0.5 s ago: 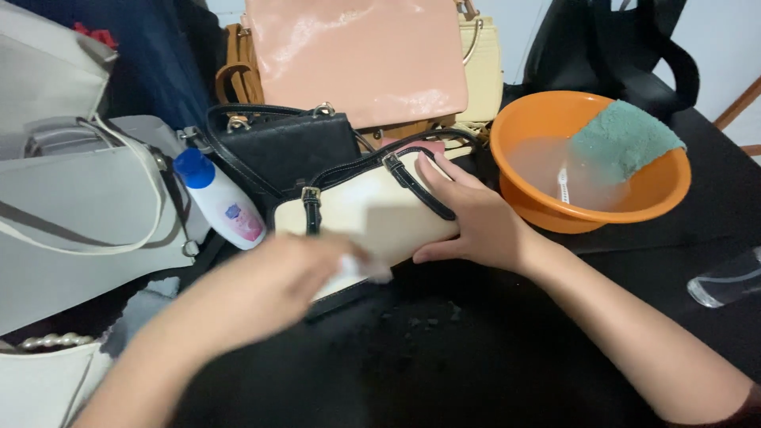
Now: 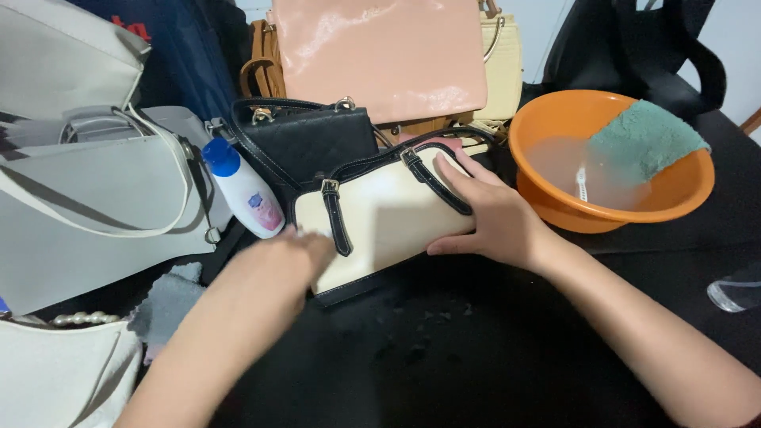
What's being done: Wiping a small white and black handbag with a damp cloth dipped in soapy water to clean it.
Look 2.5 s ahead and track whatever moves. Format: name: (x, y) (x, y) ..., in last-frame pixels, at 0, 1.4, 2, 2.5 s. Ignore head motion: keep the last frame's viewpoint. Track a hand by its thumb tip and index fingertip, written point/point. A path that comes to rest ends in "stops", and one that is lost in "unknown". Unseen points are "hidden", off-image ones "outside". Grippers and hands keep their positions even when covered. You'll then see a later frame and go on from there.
small white cleaning cloth: hidden (367, 304) (414, 234) (492, 245)
left hand: (284, 277)/(315, 272) (333, 290)/(368, 297) (391, 220)/(402, 225) (476, 206)/(484, 200)
right hand: (433, 255)/(441, 158) (433, 253)/(438, 162) (429, 254)/(448, 144) (446, 241)/(490, 118)

